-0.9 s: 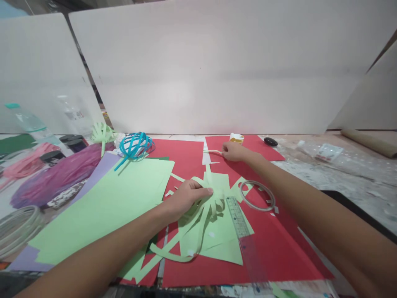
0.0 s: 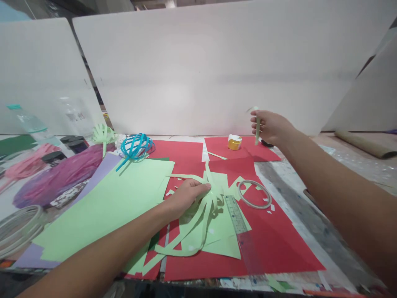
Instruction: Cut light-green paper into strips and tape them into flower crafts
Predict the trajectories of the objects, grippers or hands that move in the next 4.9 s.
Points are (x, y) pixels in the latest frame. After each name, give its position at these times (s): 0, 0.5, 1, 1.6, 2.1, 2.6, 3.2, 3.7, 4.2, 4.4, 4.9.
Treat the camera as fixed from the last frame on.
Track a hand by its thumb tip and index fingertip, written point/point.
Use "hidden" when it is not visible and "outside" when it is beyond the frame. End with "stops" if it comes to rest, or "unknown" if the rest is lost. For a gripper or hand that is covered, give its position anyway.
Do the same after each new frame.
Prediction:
light-green paper strip flower: (205, 199) (209, 200) (210, 199) (210, 202) (212, 211) (212, 208) (212, 196) stops
light-green paper strip: (257, 125) (230, 164) (233, 168) (240, 179) (236, 172) (231, 166) (226, 175) (230, 170) stops
left hand: (214, 184)/(198, 198) (217, 186)/(210, 198) (217, 187)/(212, 195) (217, 191)/(221, 193) (224, 208)/(229, 209) (221, 202)/(228, 197) (221, 190)/(221, 193) (218, 188)/(216, 192) unknown
right hand: (252, 118)/(245, 122) (230, 163)/(224, 164) (231, 167)/(227, 165) (237, 161)/(222, 165) (238, 155)/(224, 159) (224, 179)/(229, 188) (219, 185)/(221, 189) stops

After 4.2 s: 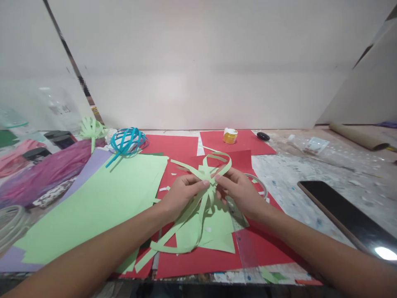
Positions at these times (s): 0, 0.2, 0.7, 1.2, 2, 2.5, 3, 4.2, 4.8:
light-green paper strip flower: (207, 190) (208, 190) (207, 189) (208, 192) (208, 190) (209, 193) (200, 180) (198, 186) (204, 190)
light-green paper strip: (228, 163) (229, 163) (227, 164) (225, 166) (223, 166) (218, 162) hidden hidden hidden
light-green paper strip: (213, 150) (213, 150) (213, 150) (213, 150) (213, 150) (213, 150) (213, 150) (213, 131) (214, 154)
right hand: (214, 175)/(214, 184) (214, 176)/(215, 183) (214, 177)/(214, 184) (212, 182)/(211, 184) (212, 183)/(213, 186) (215, 171)/(215, 181) (216, 161)/(219, 170) (219, 134)/(221, 140) (219, 169)/(221, 160)

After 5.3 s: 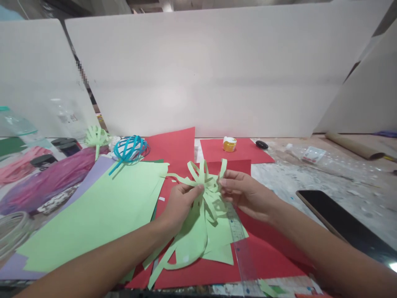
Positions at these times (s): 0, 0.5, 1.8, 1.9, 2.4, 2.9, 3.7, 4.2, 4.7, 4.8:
light-green paper strip flower: (202, 193) hidden (205, 198) (205, 199) (205, 200) (205, 203) (185, 165) (161, 166) (130, 155) (113, 141)
light-green paper strip: (223, 168) (226, 162) (226, 165) (226, 167) (226, 169) (233, 164) hidden hidden hidden hidden
right hand: (218, 181)/(224, 183) (215, 175)/(216, 183) (211, 182)/(215, 189) (211, 183)/(214, 189) (211, 184)/(215, 191) (220, 165)/(223, 178) (220, 176)/(225, 179) (225, 177)/(227, 179) (227, 175)/(230, 179) (224, 182)/(225, 182)

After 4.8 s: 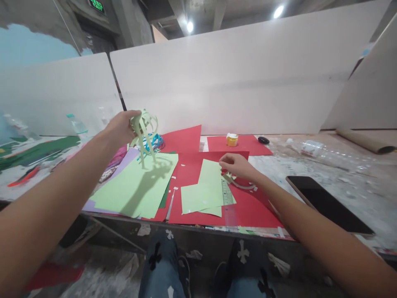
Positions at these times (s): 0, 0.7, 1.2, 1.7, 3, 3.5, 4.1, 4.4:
light-green paper strip flower: (146, 131) (181, 163) (178, 158) stops
thin white tape roll: (242, 181) (243, 177) (226, 168) (218, 174) (227, 184) (234, 184) stops
left hand: (145, 115)/(143, 118) (186, 151)/(175, 160) (220, 170)/(220, 167) (215, 177)/(217, 181) (213, 174)/(215, 176) (209, 158)/(207, 160) (213, 167)/(210, 160) (215, 172)/(211, 159)
right hand: (221, 165)/(222, 166) (237, 170)/(240, 172) (222, 164)/(224, 165) (217, 183)/(212, 178) (214, 174)/(215, 179) (223, 171)/(225, 174) (214, 162)/(217, 173) (213, 172)/(220, 176)

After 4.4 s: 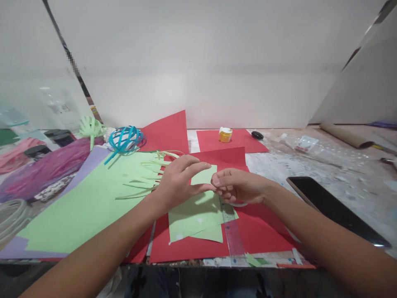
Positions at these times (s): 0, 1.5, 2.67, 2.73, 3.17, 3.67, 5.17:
light-green paper strip flower: (155, 171) (189, 162) (193, 170) (193, 170) (179, 164) hidden (165, 156)
small piece of white tape: (214, 184) (217, 156) (211, 178) (211, 178) hidden hidden hidden
left hand: (214, 185)/(209, 167) (203, 163)/(201, 168) (205, 180)/(200, 185) (205, 182)/(199, 188) (186, 160)/(183, 164) unknown
right hand: (212, 185)/(221, 189) (221, 157)/(223, 164) (216, 184)/(219, 186) (217, 185)/(220, 186) (215, 180)/(217, 173) (214, 189)/(213, 186) (240, 176)/(238, 170)

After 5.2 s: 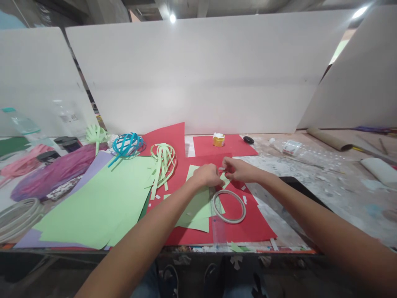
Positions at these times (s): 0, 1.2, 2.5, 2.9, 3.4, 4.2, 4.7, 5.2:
small piece of white tape: hidden (199, 164) (202, 163) (201, 161) (203, 163) (200, 163) (202, 157) (195, 171)
small light-green paper piece: (224, 178) (194, 168) (192, 165) stops
left hand: (223, 185)/(217, 183) (194, 170)/(191, 178) (194, 172)/(193, 175) (193, 170)/(196, 171) (195, 170)/(197, 171) (193, 173)/(198, 173) (194, 169)/(192, 175) (193, 171)/(189, 183)
right hand: (229, 177)/(228, 171) (197, 168)/(204, 165) (198, 170)/(206, 168) (196, 169)/(206, 168) (198, 168)/(208, 166) (198, 167)/(205, 165) (199, 162)/(207, 163) (196, 170)/(201, 174)

